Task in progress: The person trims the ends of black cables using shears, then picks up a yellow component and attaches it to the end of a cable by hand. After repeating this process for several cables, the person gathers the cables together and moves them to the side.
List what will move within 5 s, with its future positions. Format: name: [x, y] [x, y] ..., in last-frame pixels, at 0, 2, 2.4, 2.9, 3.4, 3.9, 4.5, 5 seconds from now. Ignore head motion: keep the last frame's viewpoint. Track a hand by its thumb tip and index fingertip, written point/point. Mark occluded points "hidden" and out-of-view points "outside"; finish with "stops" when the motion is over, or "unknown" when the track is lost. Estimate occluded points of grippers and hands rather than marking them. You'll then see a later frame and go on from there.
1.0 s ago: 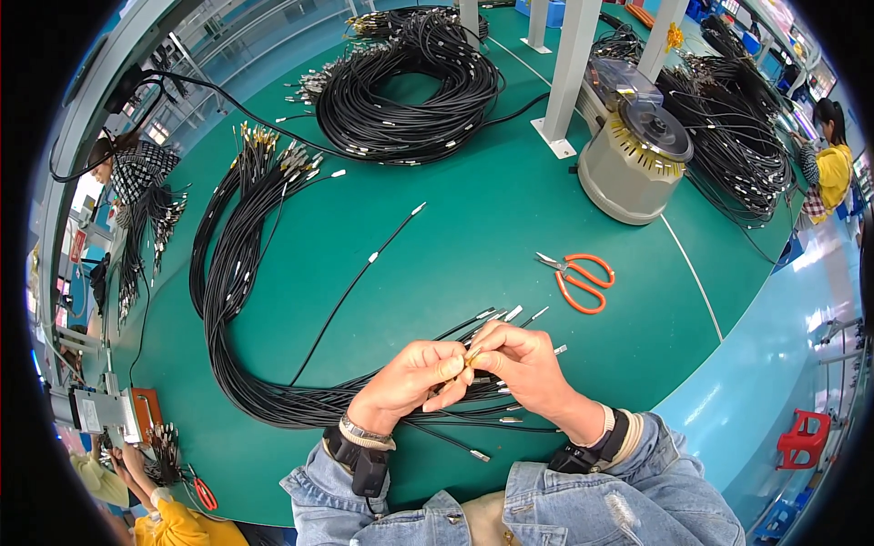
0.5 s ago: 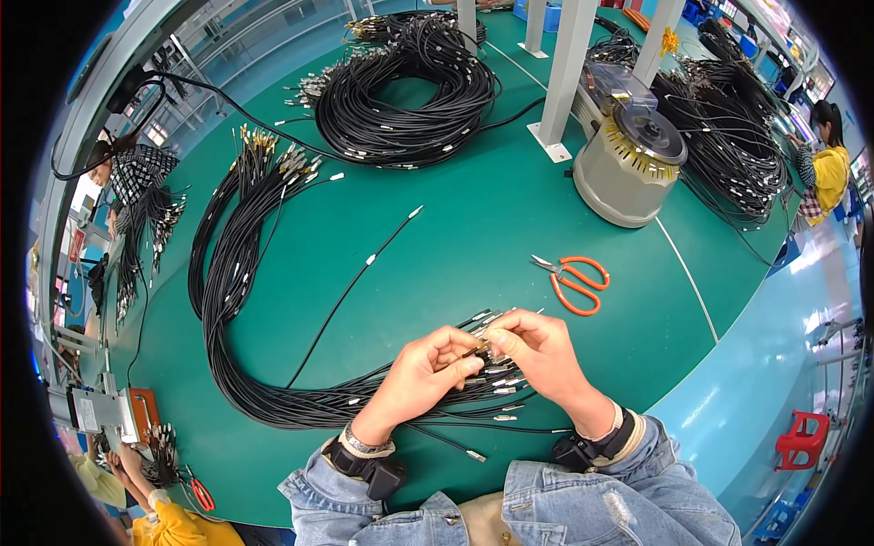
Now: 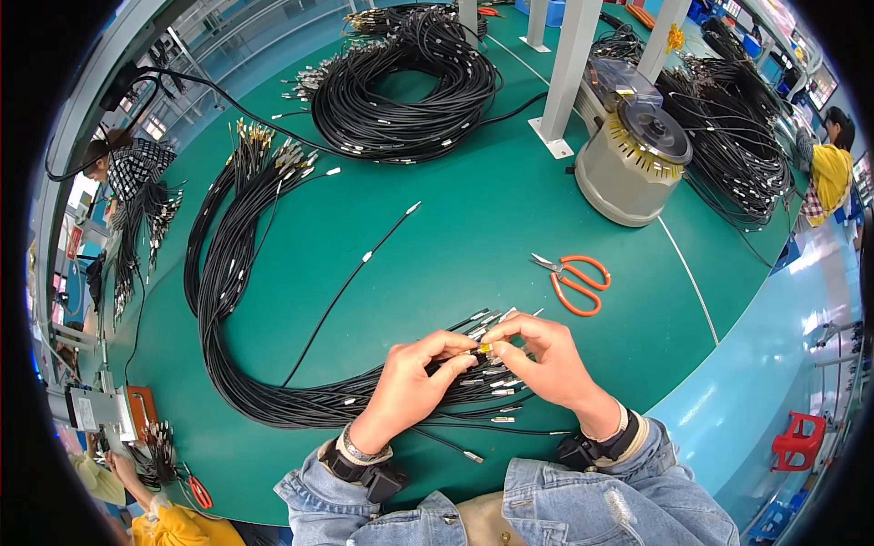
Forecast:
left hand: [471, 360]/[468, 346] [481, 360]/[476, 355] [482, 360]/[475, 352] [482, 361]/[475, 354] [480, 363]/[473, 355] [473, 366]/[465, 364] [470, 368]/[462, 365] [368, 280]/[361, 270]
right hand: [497, 348]/[488, 340] [492, 353]/[489, 352] [488, 353]/[489, 356] [492, 347]/[494, 360] [491, 349]/[493, 361] [481, 366]/[483, 365] [481, 367]/[485, 364] [504, 331]/[498, 321]

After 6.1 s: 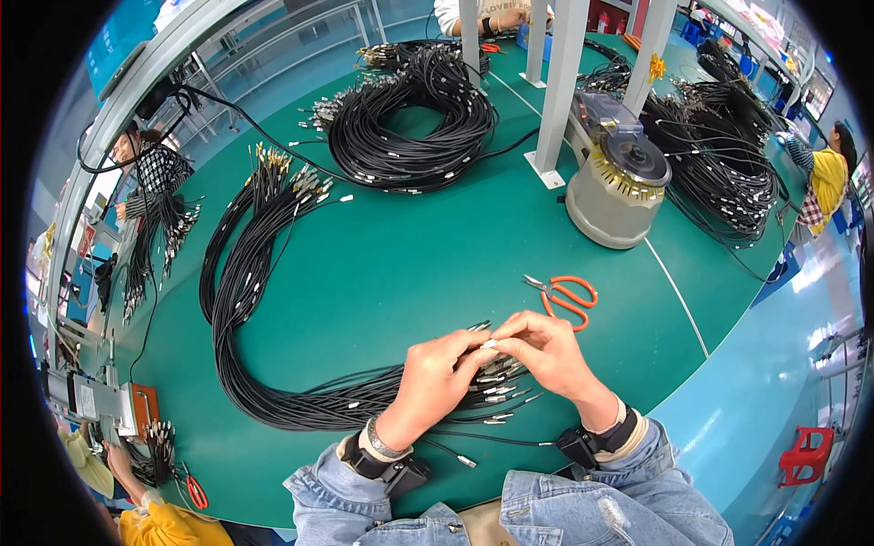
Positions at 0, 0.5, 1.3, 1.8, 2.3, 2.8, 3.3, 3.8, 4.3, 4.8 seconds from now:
black cable with white sleeve: [376, 370] [366, 362] [361, 355] [368, 357] stops
left hand: [489, 352]/[485, 337] [480, 356]/[475, 350] [483, 357]/[480, 347] [396, 362]/[386, 335] [349, 422]/[328, 388] [375, 442]/[373, 423] [413, 459]/[426, 445] [415, 456]/[426, 445] [321, 401]/[314, 392] [320, 410]/[310, 409]
right hand: [499, 342]/[490, 339] [491, 349]/[484, 345] [492, 343]/[488, 337] [529, 310]/[525, 305] [512, 429]/[500, 417] [506, 402]/[501, 388] [488, 408]/[481, 397] [430, 385]/[429, 378] [399, 364]/[400, 361] [373, 386]/[375, 372]

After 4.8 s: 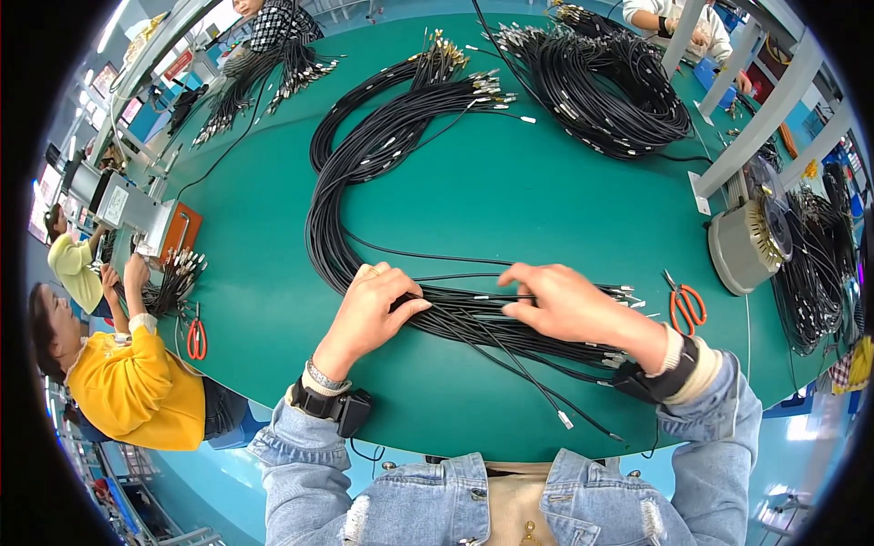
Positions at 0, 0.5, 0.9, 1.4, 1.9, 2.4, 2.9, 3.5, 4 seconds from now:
bundle of long black cables: [336, 262] [332, 251] [334, 242] [324, 230] [333, 239] [340, 252] [337, 252] [341, 244] [349, 245]
single black cable: [471, 292] [426, 186] [444, 221] [438, 139] [451, 187] [470, 256] [472, 267] [461, 218] [451, 221]
left hand: [424, 306]/[412, 300] [412, 322]/[395, 281] [383, 320]/[373, 276] [373, 300]/[357, 264] [363, 298]/[359, 266] [342, 204]/[325, 167] [336, 170]/[340, 146] [326, 163]/[316, 156] [335, 184]/[321, 154]
right hand: [510, 304]/[514, 291] [489, 183]/[494, 185] [513, 210]/[521, 206] [482, 125]/[493, 122] [535, 131]/[545, 125] [571, 253]/[575, 247] [564, 283]/[566, 278] [564, 217]/[567, 222] [573, 227]/[569, 228]

